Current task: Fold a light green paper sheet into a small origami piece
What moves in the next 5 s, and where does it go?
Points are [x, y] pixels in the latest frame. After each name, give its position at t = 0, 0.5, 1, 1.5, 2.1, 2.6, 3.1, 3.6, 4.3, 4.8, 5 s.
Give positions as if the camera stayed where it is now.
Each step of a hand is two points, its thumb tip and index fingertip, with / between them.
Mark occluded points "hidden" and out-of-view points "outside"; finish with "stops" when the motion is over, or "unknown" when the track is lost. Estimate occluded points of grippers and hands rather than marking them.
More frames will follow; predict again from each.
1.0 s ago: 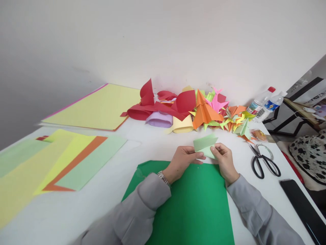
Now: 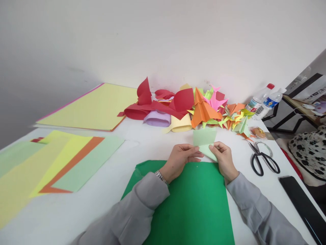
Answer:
light green folded paper: [205, 144] [205, 144] [205, 143] [199, 148] [200, 150] [201, 150] [198, 146] [192, 143] stops
left hand: [202, 148]/[199, 153] [203, 149]/[199, 153] [203, 149]/[199, 154] [206, 155]/[203, 154] [204, 156]/[199, 163] [201, 151]/[196, 166] [201, 149]/[196, 165] [198, 146]/[195, 160] [197, 145]/[195, 159] stops
right hand: [210, 146]/[210, 149] [211, 146]/[211, 149] [210, 146]/[211, 149] [206, 151]/[208, 154] [206, 151]/[209, 156] [202, 156]/[204, 159] [202, 153]/[206, 158] [205, 149]/[208, 153] stops

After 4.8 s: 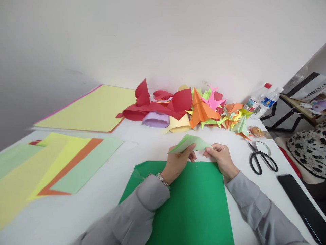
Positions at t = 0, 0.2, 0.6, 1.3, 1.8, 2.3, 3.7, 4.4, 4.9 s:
light green folded paper: [190, 144] [189, 143] [187, 142] [186, 140] [189, 142] [198, 147] [202, 143] [201, 143] [200, 145]
left hand: [195, 145]/[194, 158] [195, 144]/[194, 157] [194, 144]/[193, 155] [196, 145]/[193, 149] [199, 149]/[195, 151] [205, 157]/[200, 164] [196, 142]/[195, 156] [204, 152]/[199, 160] [208, 160]/[204, 168]
right hand: [205, 149]/[205, 153] [205, 148]/[205, 152] [208, 146]/[204, 151] [208, 148]/[207, 159] [209, 147]/[208, 158] [206, 148]/[210, 154] [209, 145]/[212, 153] [208, 146]/[211, 154] [207, 148]/[209, 155]

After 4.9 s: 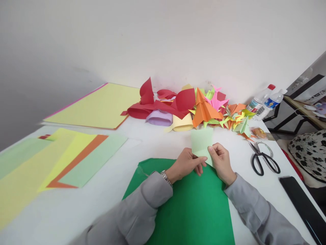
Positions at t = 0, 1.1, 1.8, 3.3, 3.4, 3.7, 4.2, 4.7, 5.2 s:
light green folded paper: [202, 144] [205, 144] [207, 140] [204, 144] [204, 144] [204, 144] [195, 134] [196, 144] [196, 145]
left hand: [211, 159]/[206, 167] [213, 161]/[207, 171] [213, 160]/[207, 170] [201, 144]/[198, 158] [199, 143]/[198, 158] [199, 142]/[198, 159] [199, 143]/[199, 152] [205, 153]/[202, 163] [205, 153]/[201, 164]
right hand: [209, 147]/[211, 154] [212, 146]/[213, 155] [213, 146]/[214, 155] [210, 147]/[213, 157] [210, 148]/[213, 157] [210, 147]/[213, 156] [218, 143]/[209, 151] [205, 151]/[207, 156] [203, 152]/[204, 159]

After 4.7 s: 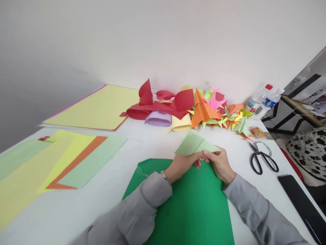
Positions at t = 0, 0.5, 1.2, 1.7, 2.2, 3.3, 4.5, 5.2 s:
light green folded paper: [195, 144] [195, 144] [193, 143] [188, 139] [188, 138] [197, 137] [196, 136] [205, 143]
left hand: [204, 153]/[201, 162] [204, 152]/[200, 164] [204, 151]/[200, 160] [201, 149]/[197, 156] [202, 148]/[197, 154] [202, 147]/[195, 153] [192, 139]/[186, 146] [200, 146]/[192, 153]
right hand: [203, 151]/[206, 155] [202, 151]/[202, 159] [208, 149]/[216, 152] [211, 145]/[211, 152] [210, 146]/[208, 152] [208, 146]/[211, 154] [201, 156]/[203, 169] [199, 155]/[200, 164]

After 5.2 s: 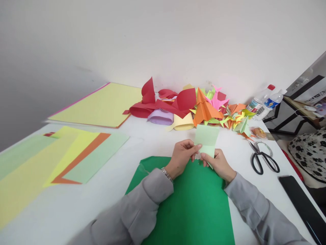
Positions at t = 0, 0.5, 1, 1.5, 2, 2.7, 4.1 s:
light green folded paper: [206, 142] [207, 143] [205, 140] [205, 139] [204, 137] [203, 133] [206, 138]
left hand: [202, 145]/[194, 151] [205, 147]/[198, 152] [203, 145]/[195, 154] [205, 147]/[199, 155] [203, 143]/[196, 153] [200, 140]/[194, 147] [199, 138]/[195, 148]
right hand: [201, 154]/[202, 162] [201, 153]/[202, 160] [200, 153]/[203, 162] [201, 151]/[204, 160] [201, 151]/[205, 161] [203, 150]/[211, 161] [201, 152]/[204, 163]

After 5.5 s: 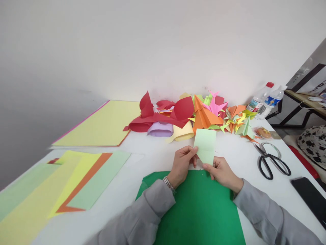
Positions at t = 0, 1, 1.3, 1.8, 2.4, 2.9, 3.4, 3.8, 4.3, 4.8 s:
light green folded paper: [205, 146] [205, 145] [207, 145] [210, 151] stops
left hand: [198, 148]/[195, 158] [198, 147]/[193, 156] [202, 151]/[196, 158] [207, 157]/[199, 163] [203, 152]/[196, 159] [204, 154]/[196, 157] [204, 154]/[197, 158] [202, 153]/[195, 154] [205, 155]/[199, 153] [209, 161]/[201, 163]
right hand: [202, 164]/[208, 171] [201, 166]/[208, 172] [201, 165]/[206, 171] [203, 166]/[200, 173] [203, 165]/[207, 173] [202, 166]/[205, 174] [202, 164]/[207, 174] [201, 169]/[206, 175] [202, 166]/[205, 174] [202, 165]/[203, 173]

